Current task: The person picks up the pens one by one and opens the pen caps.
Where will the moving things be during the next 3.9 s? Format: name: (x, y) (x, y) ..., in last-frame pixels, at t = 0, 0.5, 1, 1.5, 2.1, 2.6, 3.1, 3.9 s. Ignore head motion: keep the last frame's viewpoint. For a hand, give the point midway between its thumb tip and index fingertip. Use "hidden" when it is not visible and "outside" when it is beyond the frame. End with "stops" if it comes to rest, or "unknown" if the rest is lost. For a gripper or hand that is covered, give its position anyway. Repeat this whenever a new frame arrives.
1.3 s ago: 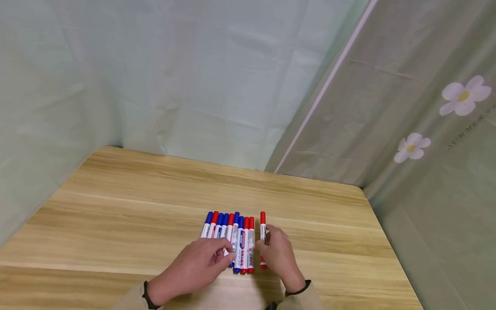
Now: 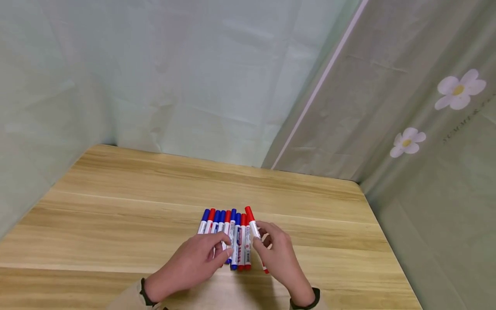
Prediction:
white marker with red end: (257, 238) (257, 240) (252, 246) (248, 252) (249, 252) (250, 251) (243, 252) (237, 253)
red marker cap: (250, 214) (243, 220) (237, 229) (232, 238) (229, 242) (229, 245) (229, 250) (227, 250)
left hand: (225, 251) (224, 238) (224, 231) (230, 242) (229, 246) (230, 249) (228, 256) (225, 259)
right hand: (244, 232) (241, 236) (236, 244) (232, 250) (231, 250) (226, 251) (226, 256) (222, 259)

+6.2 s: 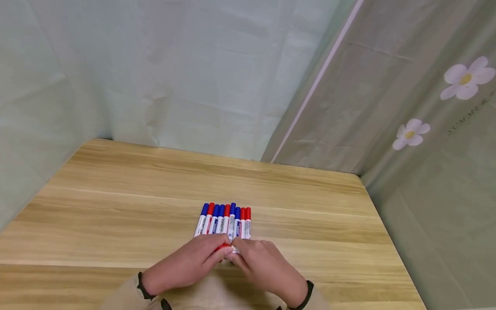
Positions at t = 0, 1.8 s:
white marker with red end: (236, 251) (252, 231)
red marker cap: (224, 246) (215, 237)
left hand: (223, 254) (207, 248)
right hand: (220, 257) (242, 237)

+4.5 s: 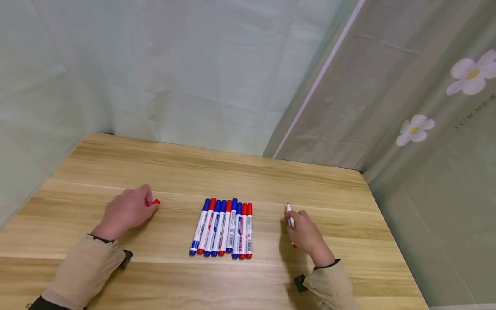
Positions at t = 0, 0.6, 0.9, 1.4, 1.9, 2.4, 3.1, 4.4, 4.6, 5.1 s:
white marker with red end: (291, 223) (298, 224) stops
left hand: (144, 207) (139, 207) (139, 207) (139, 207) (137, 204) (139, 200) (169, 210) (189, 223) stops
right hand: (277, 224) (284, 229) (287, 229) (288, 229) (290, 225) (288, 222) (271, 225) (250, 231) (247, 233) (240, 231)

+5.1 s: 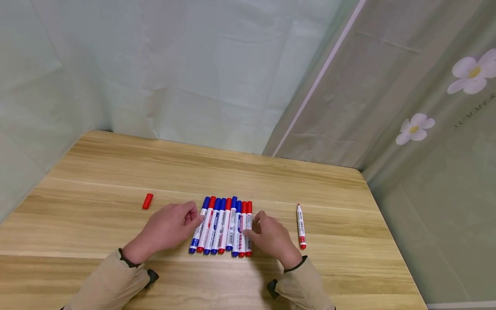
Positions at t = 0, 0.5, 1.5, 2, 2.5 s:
white marker with red end: (249, 228) (252, 228) (256, 225) stops

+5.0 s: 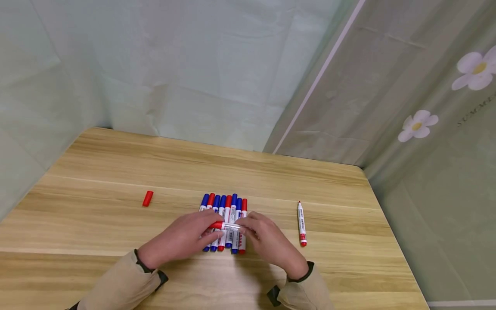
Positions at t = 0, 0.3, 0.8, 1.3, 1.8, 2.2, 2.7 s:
right hand: (228, 229) (227, 230) (222, 233) (218, 235) stops

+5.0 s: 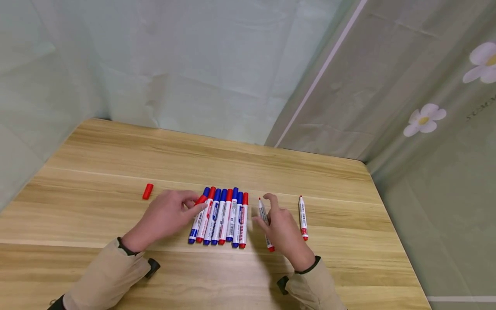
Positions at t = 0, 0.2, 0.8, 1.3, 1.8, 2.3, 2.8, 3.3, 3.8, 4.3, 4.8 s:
white marker with red end: (265, 221) (268, 220) (271, 215) (274, 221) (278, 223) (284, 222) (294, 214) (295, 213) (292, 208) (295, 209) (297, 215)
red marker cap: (201, 201) (192, 196) (167, 189) (164, 188) (164, 187) (163, 188) stops
left hand: (193, 205) (181, 206) (156, 197) (153, 196) (153, 195) (177, 205) (188, 215) stops
right hand: (249, 209) (251, 213) (255, 216) (256, 221) (262, 223) (269, 222) (277, 219) (280, 220) (280, 216) (282, 214) (289, 211)

